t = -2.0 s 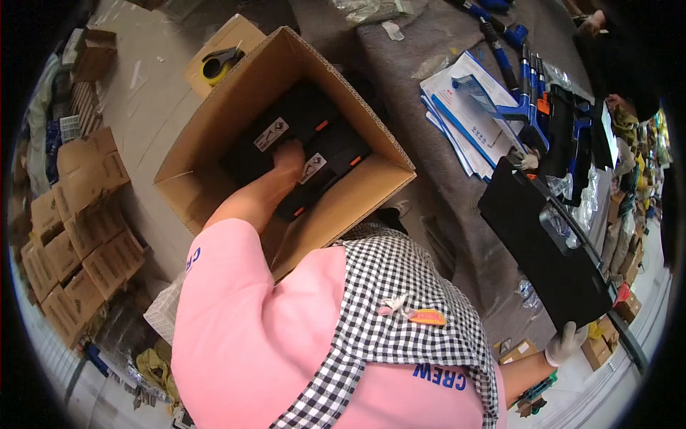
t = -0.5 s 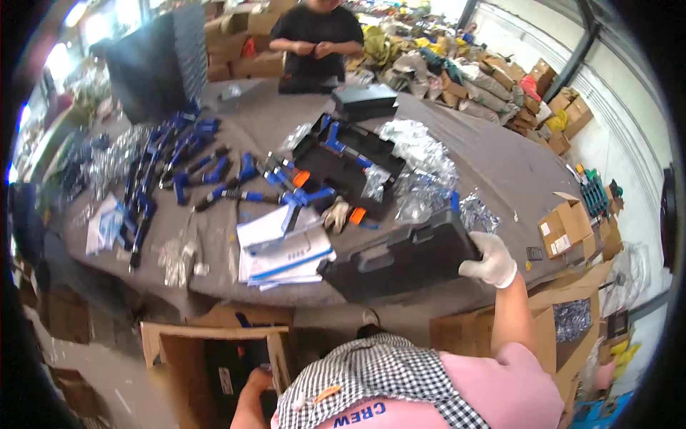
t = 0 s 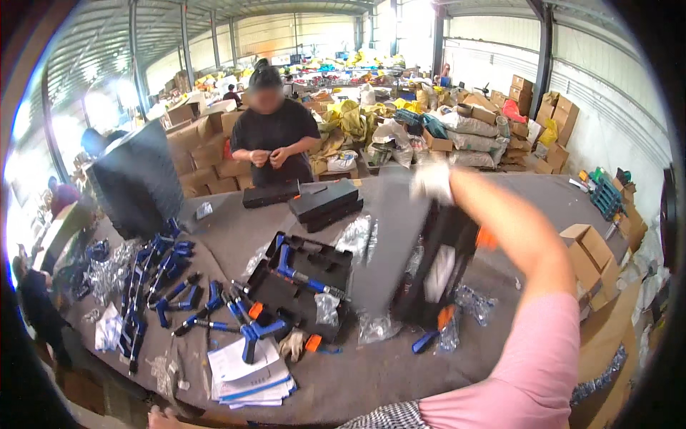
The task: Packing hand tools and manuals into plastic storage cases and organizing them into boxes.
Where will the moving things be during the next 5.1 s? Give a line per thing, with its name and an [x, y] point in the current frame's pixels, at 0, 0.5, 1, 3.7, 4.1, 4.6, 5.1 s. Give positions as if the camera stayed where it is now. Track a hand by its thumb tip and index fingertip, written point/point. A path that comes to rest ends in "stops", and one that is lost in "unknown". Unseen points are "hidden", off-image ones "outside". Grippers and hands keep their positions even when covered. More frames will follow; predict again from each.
black tool case with orange latches: [300, 284] [300, 284] [300, 284] [345, 365] stops
left hand: [173, 409]/[159, 405] [292, 396]/[279, 388] [329, 371]/[324, 364] [326, 400]/[319, 393] [328, 404]/[332, 392] [328, 404]/[322, 402] [336, 396]/[332, 389]
right hand: [413, 198]/[416, 195] [400, 151]/[404, 145] [441, 296]/[438, 294] [365, 399]/[357, 403] [388, 397]/[388, 399] [434, 331]/[439, 330] [403, 294]/[406, 286]

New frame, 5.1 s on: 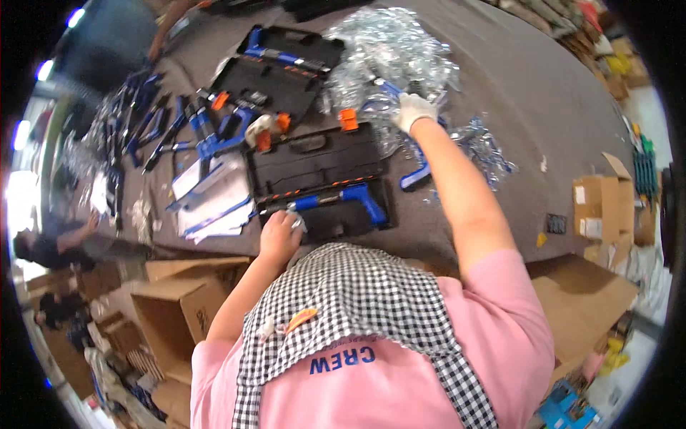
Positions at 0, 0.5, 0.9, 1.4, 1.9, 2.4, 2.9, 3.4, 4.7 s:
black tool case with orange latches: [319, 184] [319, 184] [319, 184] [319, 184] [319, 184] [319, 184] [314, 190] [323, 206] [322, 214]
clear bag of metal parts: [297, 223] [285, 225] [278, 229] [278, 229] [278, 229] [278, 229] [278, 229] hidden hidden
clear bag with safety glasses: [399, 109] [329, 213] [328, 217] [317, 220] [319, 219] [321, 218] hidden hidden hidden
white and blue manual: [211, 195] [211, 195] [211, 195] [217, 186] [308, 190] [319, 181] [313, 186] hidden hidden
left hand: [297, 230]/[293, 220] [292, 240]/[282, 226] [228, 213]/[209, 201] [220, 211]/[217, 210] [318, 220]/[319, 215] [305, 157]/[304, 147] [265, 157]/[268, 148] [290, 253]/[287, 226] [291, 265]/[295, 221]
right hand: [403, 108]/[409, 100] [356, 212]/[348, 206] [358, 217]/[350, 204] [334, 244]/[327, 219] [338, 224]/[334, 208] [338, 202]/[341, 201] [339, 206]/[339, 202] [334, 217]/[335, 200] [370, 224]/[349, 204]

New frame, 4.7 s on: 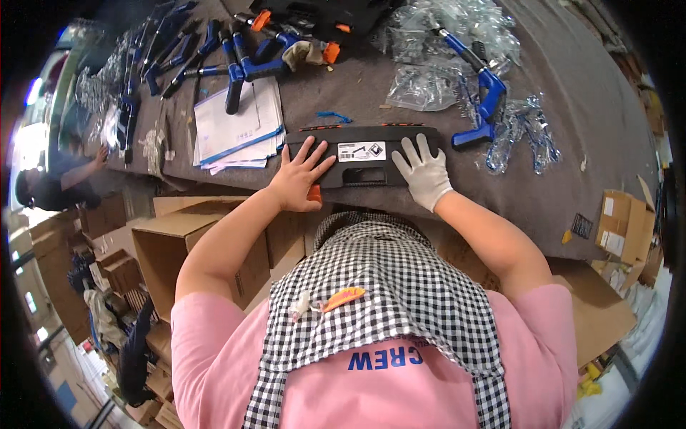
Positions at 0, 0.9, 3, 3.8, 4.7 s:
black tool case with orange latches: [362, 158] [342, 176] hidden hidden hidden
black tool case with orange latches: [322, 16] [322, 16] outside [317, 26] [383, 86]
left hand: [319, 208]/[333, 159] [371, 187]/[370, 179] [377, 25]/[352, 46] [294, 71]/[294, 66] [303, 64]/[319, 51]
right hand: [415, 177]/[396, 151] [443, 168]/[450, 145] [398, 217]/[401, 209] outside [403, 145]/[403, 137]

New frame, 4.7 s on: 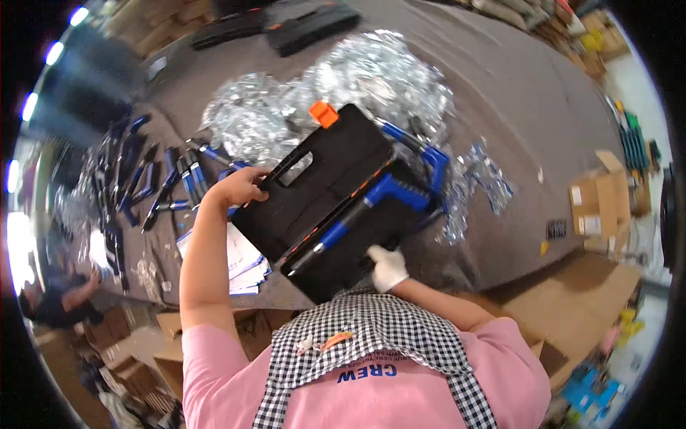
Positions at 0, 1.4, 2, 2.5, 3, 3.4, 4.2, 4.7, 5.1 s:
black tool case with orange latches: [338, 206] [350, 233] stops
clear bag of metal parts: hidden [282, 137] [289, 155] [325, 279] [322, 283] stops
clear bag with safety glasses: [456, 220] [455, 203] [473, 198] [369, 275] [354, 275] [358, 282] [355, 291] [349, 293] [349, 293]
white and blue manual: [234, 255] [234, 255] [234, 255] [234, 255] [234, 255] [234, 255] [234, 255] [219, 256] [288, 249]
left hand: [263, 199]/[272, 177] [297, 151]/[289, 141] [284, 145]/[279, 135] [329, 283]/[324, 280] [321, 292]/[320, 284] [314, 289]/[312, 278] [283, 271]/[272, 262] [250, 261]/[245, 253] [327, 278]/[323, 275]
right hand: [369, 248]/[367, 239] [453, 220]/[460, 212] [480, 217]/[493, 201] [375, 249]/[376, 245] [360, 258]/[350, 252] [366, 263]/[351, 254] [381, 270]/[364, 253] [397, 264]/[390, 243] [365, 235]/[363, 239]

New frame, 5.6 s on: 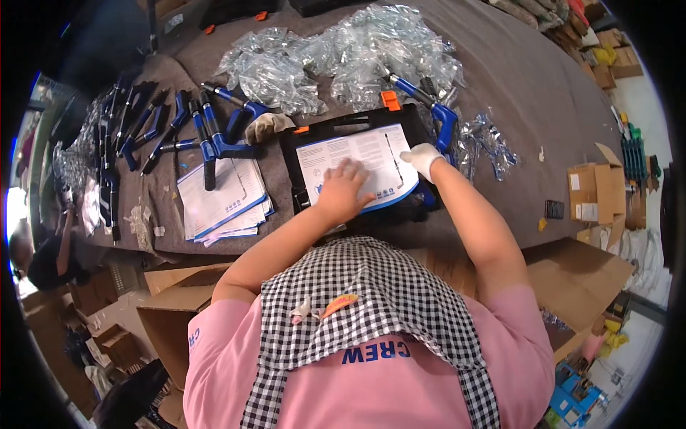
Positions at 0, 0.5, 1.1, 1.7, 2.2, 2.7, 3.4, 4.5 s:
black tool case with orange latches: [359, 166] [359, 166] [368, 172] [378, 186] [381, 198] [372, 205] [370, 206] [212, 324]
black tool case with orange latches: hidden hidden hidden [436, 165] [436, 165] [436, 165] [436, 165] [312, 188]
white and blue manual: [358, 168] [368, 169] [379, 175] [385, 195] hidden hidden hidden hidden
left hand: [369, 198]/[364, 173] [348, 164]/[341, 137] [311, 148]/[294, 139] [307, 182]/[285, 139] [321, 238]/[317, 235] [332, 256]/[329, 207] [370, 240]/[372, 220] [216, 324]/[212, 322]
right hand: [401, 159]/[410, 162] [393, 208]/[387, 192] [386, 195]/[382, 183] [382, 198]/[379, 190] [406, 213]/[404, 198] [415, 229]/[400, 192] [419, 220]/[414, 187] [319, 191]/[313, 182]

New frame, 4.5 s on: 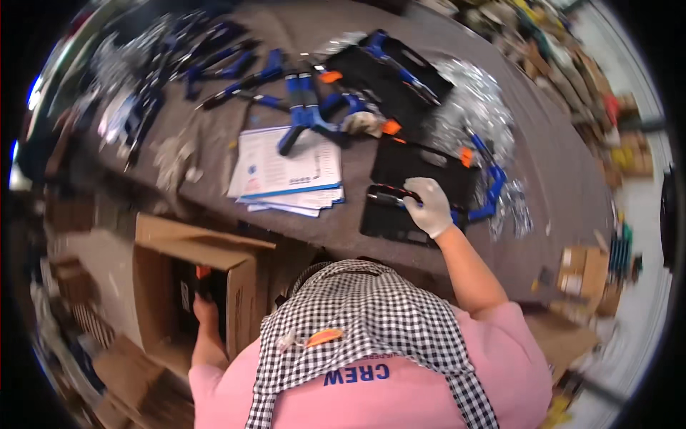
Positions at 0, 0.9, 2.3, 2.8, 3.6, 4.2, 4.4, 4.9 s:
black tool case with orange latches: [420, 193] [441, 200] [420, 197] [420, 197] [420, 197] [420, 197] [420, 197] [425, 201]
clear bag with safety glasses: hidden [549, 197] [471, 218] [467, 207] [467, 207] hidden hidden hidden
white and blue manual: [287, 161] [287, 161] [287, 161] [290, 161] [360, 178] [427, 204] [428, 196] [428, 198]
left hand: [207, 292]/[203, 289] [435, 152]/[426, 139] [376, 227]/[380, 214] [323, 191]/[321, 164] [375, 212]/[379, 204] [418, 208]/[422, 191] [417, 206]/[423, 186] [439, 165]/[424, 153]
right hand: [411, 199]/[411, 189] [503, 189]/[515, 193] [434, 231]/[432, 231] [447, 233]/[450, 219] [423, 202]/[415, 207] [449, 208]/[456, 206] [438, 232]/[449, 208] [434, 230]/[435, 224]

